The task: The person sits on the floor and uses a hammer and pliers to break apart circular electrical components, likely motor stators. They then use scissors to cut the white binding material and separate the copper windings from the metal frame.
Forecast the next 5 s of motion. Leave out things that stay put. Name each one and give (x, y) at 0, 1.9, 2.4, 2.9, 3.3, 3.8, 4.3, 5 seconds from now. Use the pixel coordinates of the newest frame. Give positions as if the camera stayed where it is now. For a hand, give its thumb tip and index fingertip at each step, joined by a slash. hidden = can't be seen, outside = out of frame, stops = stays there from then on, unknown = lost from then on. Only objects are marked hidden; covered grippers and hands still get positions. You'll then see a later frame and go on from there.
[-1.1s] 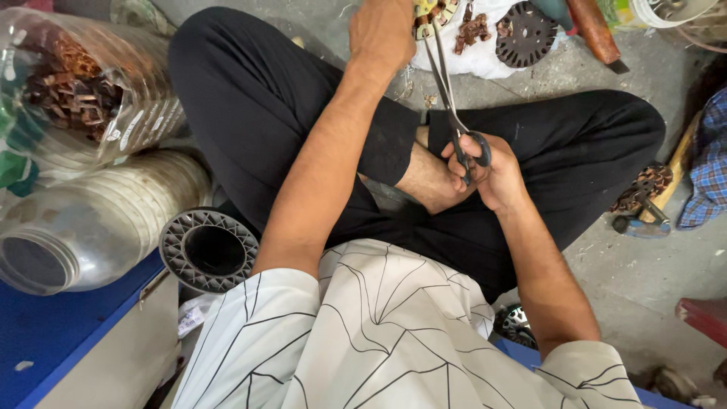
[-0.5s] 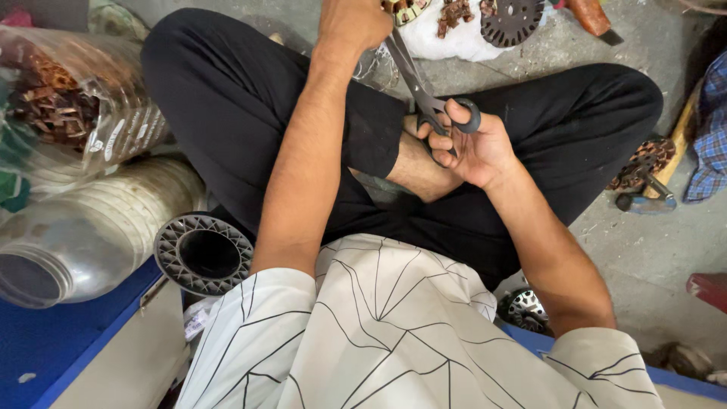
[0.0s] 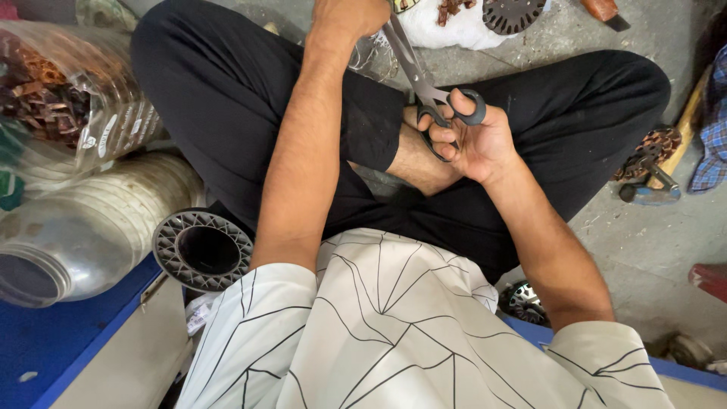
black-handled scissors: (423, 86) (472, 77) (542, 53) outside outside (641, 70) (627, 57) (627, 57)
round stator with copper windings: (400, 3) hidden outside outside outside outside outside outside
right hand: (465, 90)/(431, 123) (492, 102)/(462, 115) (517, 77)/(529, 75) (683, 132)/(715, 128) (689, 159)/(707, 156) (650, 149)/(657, 132) (534, 94)/(549, 66) (414, 58)/(407, 1)

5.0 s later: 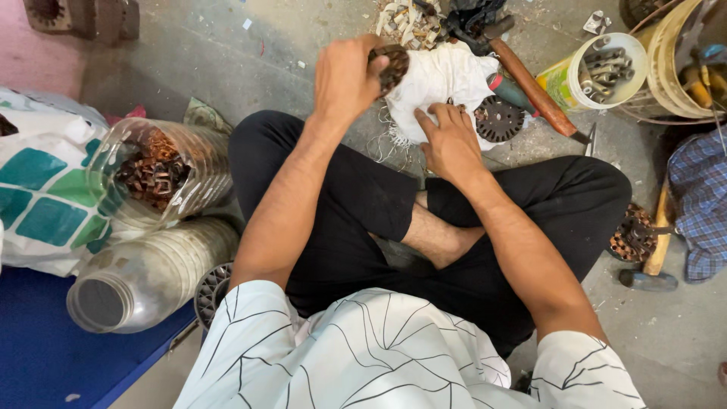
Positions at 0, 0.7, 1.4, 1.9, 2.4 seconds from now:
round stator with copper windings: (386, 69) (412, 76) (447, 75) (454, 82) (446, 81)
small pile of copper scraps: (462, 115) (463, 113) (453, 113) (446, 112) (447, 109)
left hand: (386, 60)/(382, 48) (417, 59)/(410, 53) (447, 71)/(438, 58) (453, 78)/(448, 65) (446, 74)/(445, 64)
right hand: (424, 148)/(416, 111) (430, 156)/(426, 115) (446, 142)/(450, 109) (434, 149)/(436, 107) (445, 151)/(454, 109)

